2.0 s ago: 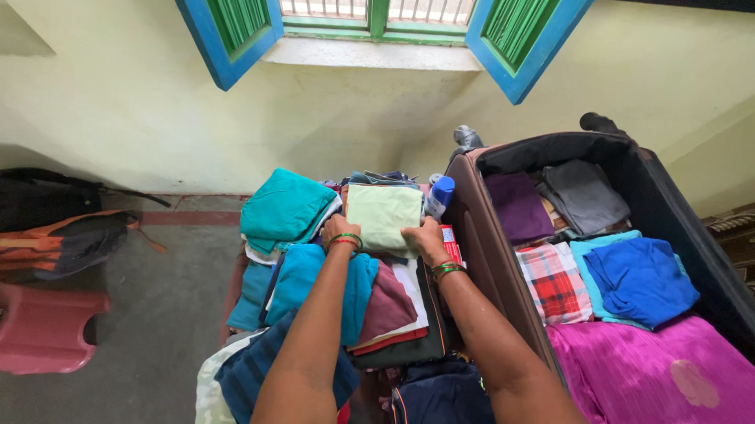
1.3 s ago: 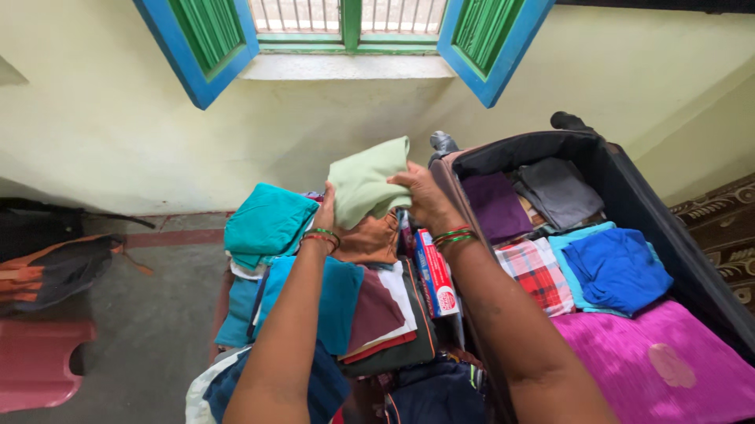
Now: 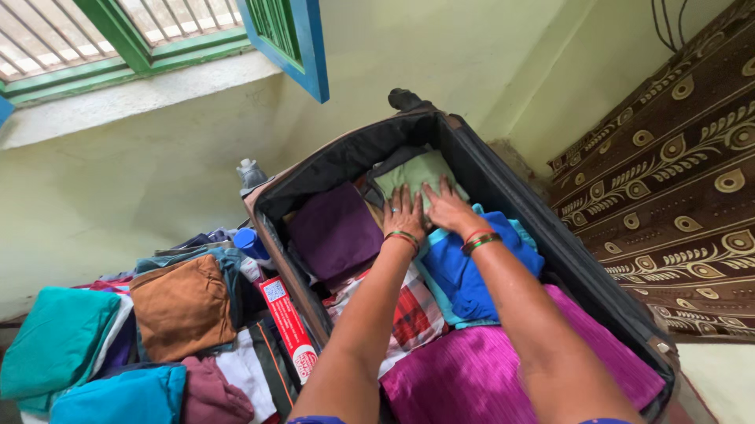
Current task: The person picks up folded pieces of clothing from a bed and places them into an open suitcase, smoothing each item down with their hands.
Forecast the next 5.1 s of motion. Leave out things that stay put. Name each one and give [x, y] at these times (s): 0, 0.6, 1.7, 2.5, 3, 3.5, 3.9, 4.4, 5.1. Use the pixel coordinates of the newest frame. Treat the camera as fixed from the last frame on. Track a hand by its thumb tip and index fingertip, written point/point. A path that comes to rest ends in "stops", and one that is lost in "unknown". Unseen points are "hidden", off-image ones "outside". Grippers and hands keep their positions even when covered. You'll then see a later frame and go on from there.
orange folded garment: [183, 307] [183, 307] [196, 299] [177, 291] [173, 245] [320, 191] [327, 215] [322, 219] [321, 231]
left hand: [430, 224]/[417, 191] [363, 226]/[360, 204] [176, 308]/[159, 311] [164, 295]/[167, 291] [170, 243]/[158, 230] [312, 203]/[259, 181] [347, 235]/[332, 208] [353, 262]/[346, 242] [175, 326]/[161, 326]
right hand: [426, 210]/[424, 182] [401, 195]/[398, 173] [237, 307]/[246, 293] [217, 290]/[219, 289] [225, 247]/[233, 240] [364, 207]/[358, 179] [359, 230]/[350, 195] [353, 237]/[340, 218] [233, 309]/[239, 303]

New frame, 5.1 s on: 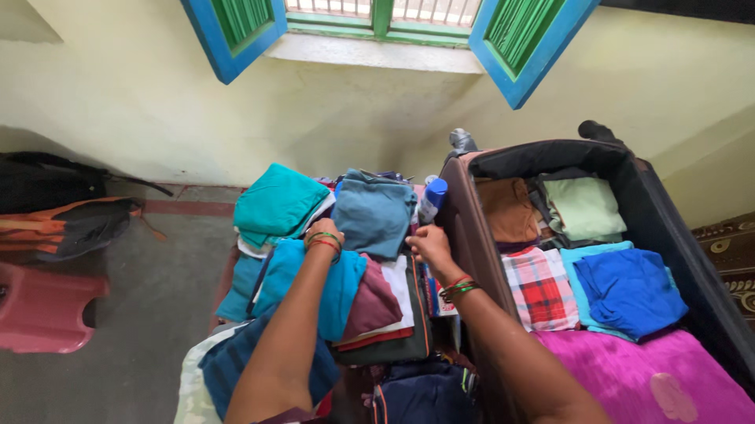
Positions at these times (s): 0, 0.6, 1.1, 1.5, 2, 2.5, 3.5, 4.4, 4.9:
slate blue folded garment: [374, 214] [374, 214] [374, 212] [377, 201] [410, 171] [549, 183] [501, 201] [514, 207] [514, 207]
royal blue folded garment: hidden hidden hidden [374, 226] [374, 226] [374, 226] [374, 226] [372, 213] [371, 196]
left hand: [341, 232]/[328, 227] [332, 229]/[330, 226] [356, 222]/[344, 220] [362, 196]/[359, 196] [391, 162]/[391, 148] [519, 192]/[505, 162] [525, 236]/[519, 222] [348, 225]/[334, 222] [349, 201]/[349, 202]
right hand: [407, 239]/[412, 236] [393, 250]/[400, 252] [396, 240]/[406, 244] [408, 224]/[403, 232] [438, 179]/[439, 153] [574, 204]/[580, 169] [523, 231]/[519, 201] [397, 235]/[402, 234] [392, 197]/[395, 189]

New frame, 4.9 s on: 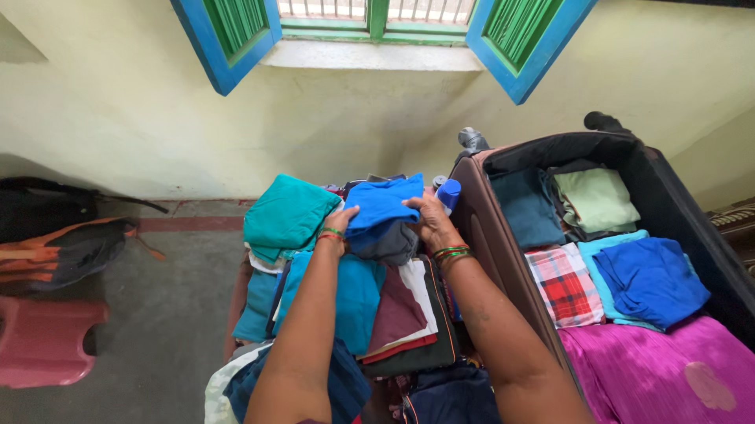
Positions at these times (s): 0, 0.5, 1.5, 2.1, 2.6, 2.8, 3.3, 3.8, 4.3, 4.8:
royal blue folded garment: [383, 203] [483, 187] [663, 273] [645, 280] [650, 275] stops
turquoise folded garment: [330, 300] [330, 300] [330, 300] [330, 300] [330, 300] [330, 300] [328, 280] [330, 275] [380, 250] [587, 230]
left hand: [359, 208]/[357, 209] [443, 182]/[438, 168] [663, 329]/[647, 268] [653, 338]/[638, 275] [433, 246]/[423, 234] [315, 253]/[298, 242] [303, 282]/[273, 278] [312, 266]/[272, 259] [374, 208]/[365, 214] [552, 227]/[537, 221]
right hand: [404, 202]/[406, 194] [524, 202]/[520, 165] [636, 301]/[655, 265] [623, 309]/[643, 269] [603, 249]/[608, 223] [467, 238]/[466, 230] [357, 296]/[362, 297] [350, 292]/[359, 299] [415, 250]/[374, 268] [617, 231]/[619, 202]

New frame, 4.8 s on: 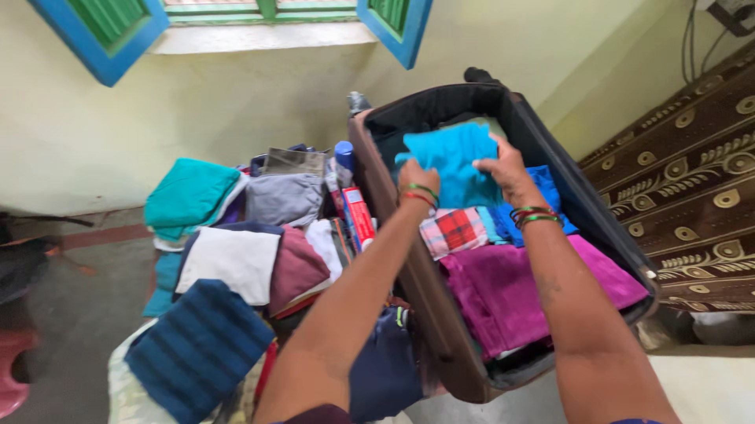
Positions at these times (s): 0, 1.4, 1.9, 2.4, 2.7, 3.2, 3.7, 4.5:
turquoise folded garment: [452, 165] [449, 215] stops
white folded cloth: [230, 264] [230, 264] [238, 256] [226, 249] [274, 150] [425, 123] [402, 143] [412, 149]
left hand: [429, 168]/[418, 166] [197, 242]/[182, 239] [224, 266]/[199, 254] [220, 259]/[213, 245] [249, 162]/[248, 138] [413, 145]/[409, 130] [420, 183]/[415, 173] [256, 189]/[259, 189]
right hand: [476, 162]/[477, 137] [311, 243]/[309, 240] [256, 269]/[269, 255] [241, 254]/[239, 243] [310, 130]/[316, 129] [450, 115]/[458, 102] [406, 165]/[414, 137] [313, 182]/[322, 176]

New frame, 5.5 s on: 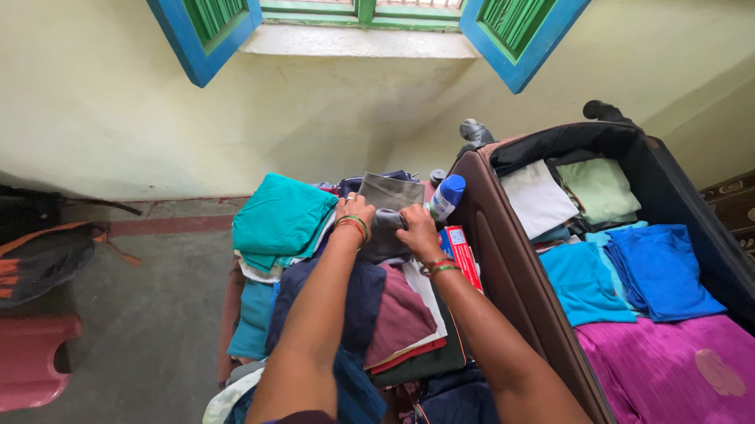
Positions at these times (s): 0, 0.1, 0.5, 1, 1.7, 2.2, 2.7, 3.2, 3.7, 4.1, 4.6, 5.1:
lavender gray folded garment: [386, 233] [389, 232] [433, 186] [561, 171] [521, 198] [544, 200] stops
olive gray folded garment: [392, 192] [392, 192] [392, 192] [392, 192] [392, 192] [392, 192] [393, 212] [405, 169] [601, 115] [612, 171] [583, 181] [597, 178]
left hand: [363, 229]/[367, 211] [365, 232]/[370, 216] [407, 180]/[403, 158] [537, 185]/[522, 138] [527, 244]/[516, 226] [371, 211]/[357, 208] [372, 223]/[359, 215] [381, 173]/[384, 162] [565, 122]/[543, 110] [599, 172]/[553, 152] [592, 233]/[584, 197] [523, 183]/[525, 160]
right hand: [398, 231]/[399, 213] [395, 240]/[401, 217] [465, 181]/[462, 165] [580, 159]/[593, 131] [526, 196]/[535, 169] [430, 187]/[432, 191] [410, 232]/[423, 224] [436, 173]/[436, 170] [677, 114]/[667, 76] [654, 181]/[666, 154] [592, 216]/[590, 191] [592, 173]/[596, 152]

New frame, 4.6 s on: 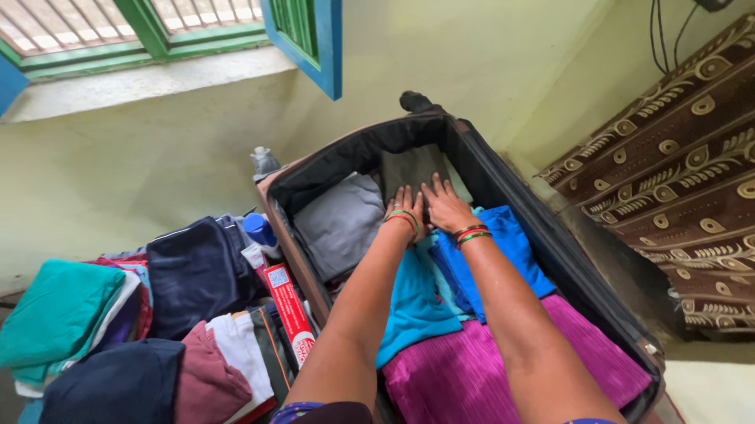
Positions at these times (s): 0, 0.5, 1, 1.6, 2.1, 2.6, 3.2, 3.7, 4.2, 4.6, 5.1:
teal green folded garment: [59, 313] [59, 313] [59, 313] [64, 307] [29, 316] outside [451, 203] [489, 240] [483, 245] [473, 245] [473, 245]
left hand: [431, 228]/[418, 191] [296, 218]/[290, 194] [58, 327]/[50, 339] [84, 333]/[66, 342] [45, 330]/[69, 336] outside [423, 217]/[398, 187] [483, 273]/[479, 238] [482, 278]/[479, 241] [375, 248]/[369, 221] [64, 345]/[66, 354]
right hand: [430, 208]/[424, 183] [386, 179]/[384, 157] [138, 248]/[136, 232] [110, 275]/[123, 253] [38, 279]/[44, 280] [42, 234]/[21, 220] [496, 210]/[495, 172] [506, 261]/[524, 228] [497, 265]/[514, 240] [491, 232]/[496, 233] [149, 264]/[157, 250]

